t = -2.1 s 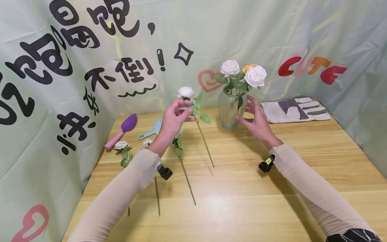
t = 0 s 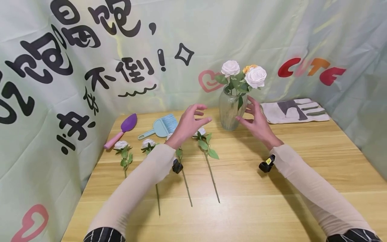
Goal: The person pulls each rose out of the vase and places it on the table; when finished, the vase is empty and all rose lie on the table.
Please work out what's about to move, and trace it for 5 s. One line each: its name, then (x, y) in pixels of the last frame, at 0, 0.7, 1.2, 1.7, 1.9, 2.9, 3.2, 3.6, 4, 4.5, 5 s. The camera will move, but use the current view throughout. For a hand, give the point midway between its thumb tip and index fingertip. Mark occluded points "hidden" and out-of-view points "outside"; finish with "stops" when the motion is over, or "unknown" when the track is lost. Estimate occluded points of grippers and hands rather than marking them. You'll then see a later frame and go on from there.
white rose: (247, 87) (247, 87) (247, 87) (248, 87) (240, 90) (273, 56) (297, 54) (271, 112) (253, 143) (240, 157) (238, 162)
left hand: (213, 112) (230, 100) stops
right hand: (247, 106) (246, 106) (248, 104) (254, 97) (246, 99) (276, 54) (304, 49) (276, 105) (256, 135) (241, 147) (239, 151)

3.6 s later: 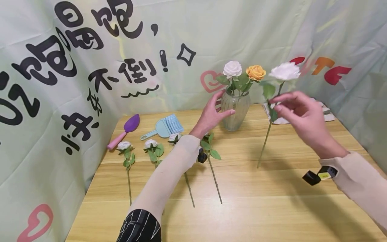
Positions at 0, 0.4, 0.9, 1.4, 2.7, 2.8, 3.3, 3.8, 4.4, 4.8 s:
white rose: (273, 112) (255, 144) (242, 157) (240, 162) stops
orange rose: (250, 81) (250, 81) (250, 81) (250, 81) (250, 81) (250, 81) (250, 81) (248, 81) (264, 69) (299, 48)
right hand: (279, 105) (258, 136) (244, 147) (241, 151) (251, 140) (254, 130) (252, 90) (251, 85) (276, 59) (319, 35)

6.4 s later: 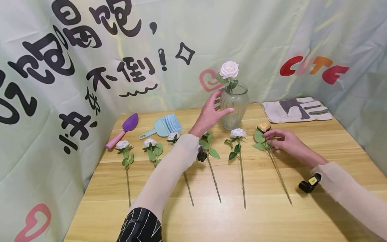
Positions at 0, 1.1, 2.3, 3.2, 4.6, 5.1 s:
white rose: (229, 81) (229, 81) (228, 83) (268, 56) (314, 150) (306, 160)
right hand: (269, 139) (280, 106) (237, 89) (277, 44) (310, 134) (302, 146)

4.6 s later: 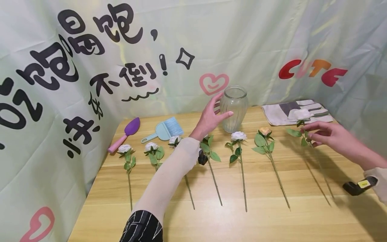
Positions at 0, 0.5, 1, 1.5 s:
white rose: (312, 149) (305, 159) (302, 159) (301, 160)
right hand: (308, 133) (301, 145) stops

